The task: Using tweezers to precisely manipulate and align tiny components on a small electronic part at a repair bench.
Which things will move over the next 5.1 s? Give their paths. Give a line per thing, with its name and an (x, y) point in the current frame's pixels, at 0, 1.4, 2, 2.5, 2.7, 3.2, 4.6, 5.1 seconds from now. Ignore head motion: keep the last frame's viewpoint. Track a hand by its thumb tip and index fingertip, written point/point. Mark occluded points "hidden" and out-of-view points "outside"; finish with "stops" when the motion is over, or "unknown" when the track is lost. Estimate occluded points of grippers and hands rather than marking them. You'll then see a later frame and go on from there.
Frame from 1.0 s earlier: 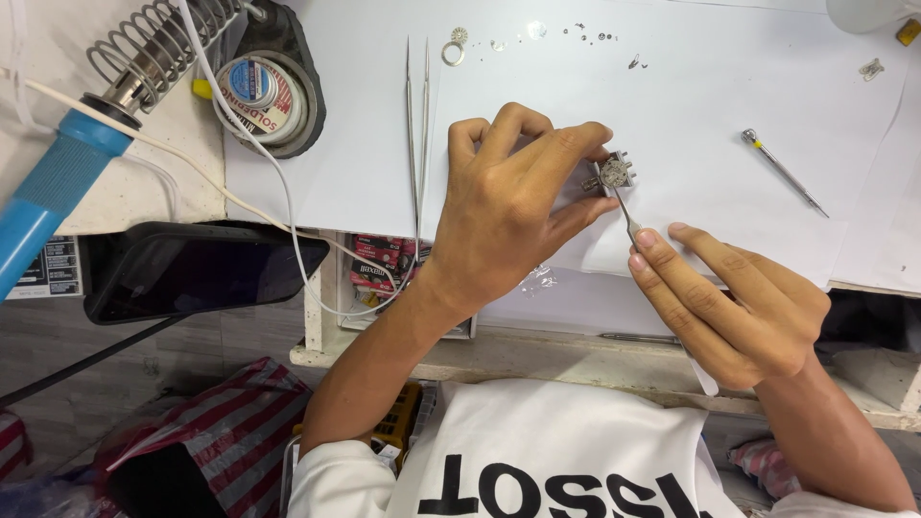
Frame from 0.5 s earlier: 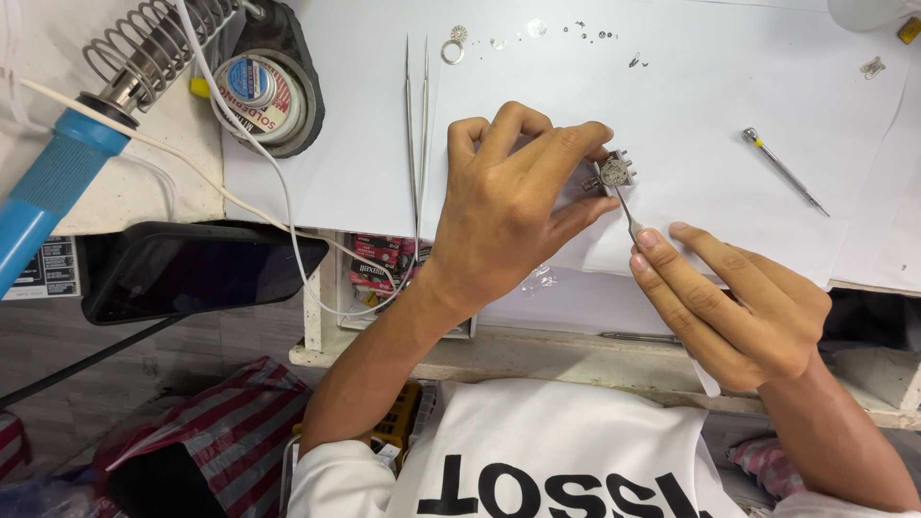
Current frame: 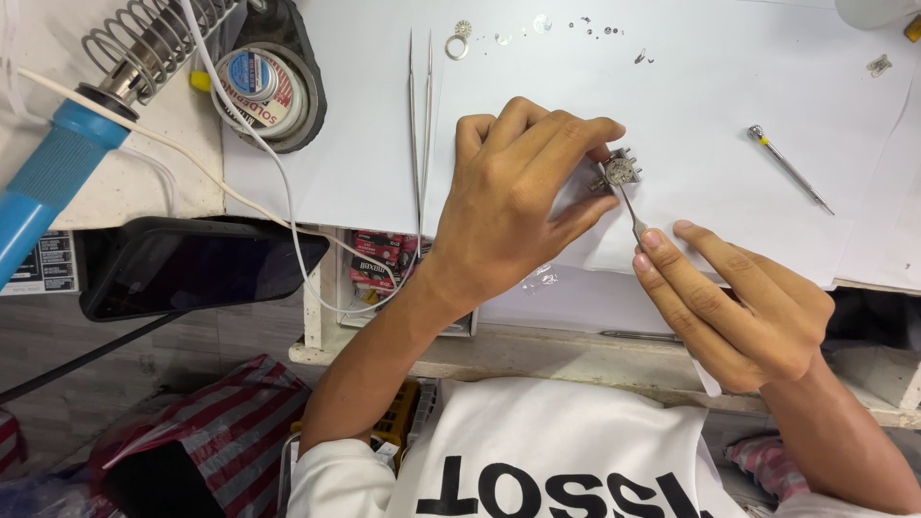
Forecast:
steel fine-tip tweezers: (642, 236) (642, 238) (796, 256) (815, 215) (795, 224) (782, 231) stops
left hand: (623, 190)/(613, 143) (634, 188)/(610, 148) (616, 191)/(616, 149) (617, 194)/(620, 148) (627, 189)/(617, 165) stops
right hand: (669, 248)/(642, 260) (663, 251)/(644, 262) (718, 226)/(764, 218) (768, 211)/(807, 183) (732, 204)/(760, 204) (718, 205)/(735, 209) (715, 201)/(739, 207) (717, 201)/(743, 208)

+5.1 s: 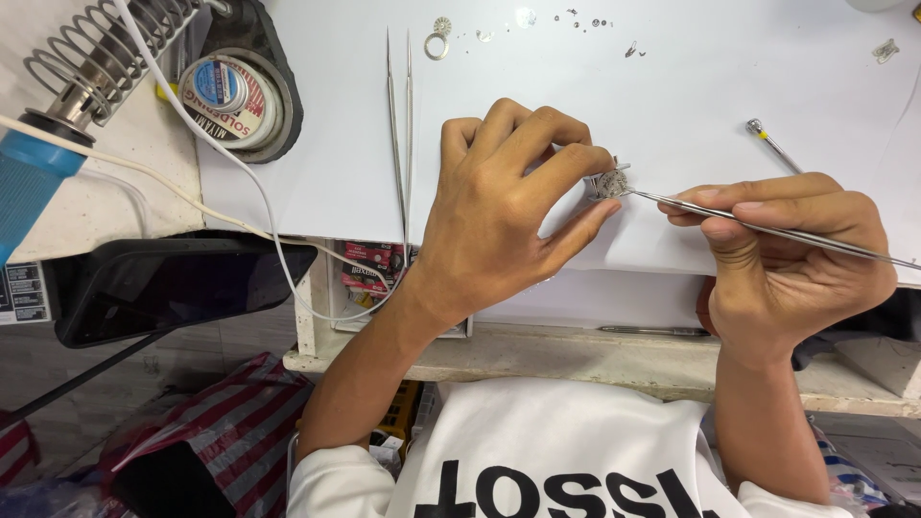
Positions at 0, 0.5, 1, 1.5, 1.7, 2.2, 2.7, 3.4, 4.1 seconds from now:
steel fine-tip tweezers: (780, 230) (780, 233) (780, 231) (779, 231) (781, 231) (780, 231) (779, 231) (805, 216) (812, 248)
small metal holder with watch movement: (607, 181) (608, 181) (607, 182) (608, 182) (608, 182) (607, 182) (607, 182) (617, 184) (629, 173)
left hand: (618, 190)/(602, 172) (619, 190)/(602, 172) (619, 191)/(603, 173) (617, 190)/(602, 172) (619, 190)/(604, 173) (618, 192)/(603, 174) (618, 190)/(602, 172) (635, 203)/(611, 147) (618, 181)/(621, 181)
right hand: (712, 204)/(740, 209) (709, 207)/(736, 208) (711, 207)/(740, 209) (709, 205)/(741, 208) (711, 203)/(742, 210) (712, 204)/(745, 210) (709, 205)/(737, 210) (757, 202)/(796, 192) (752, 219)/(767, 222)

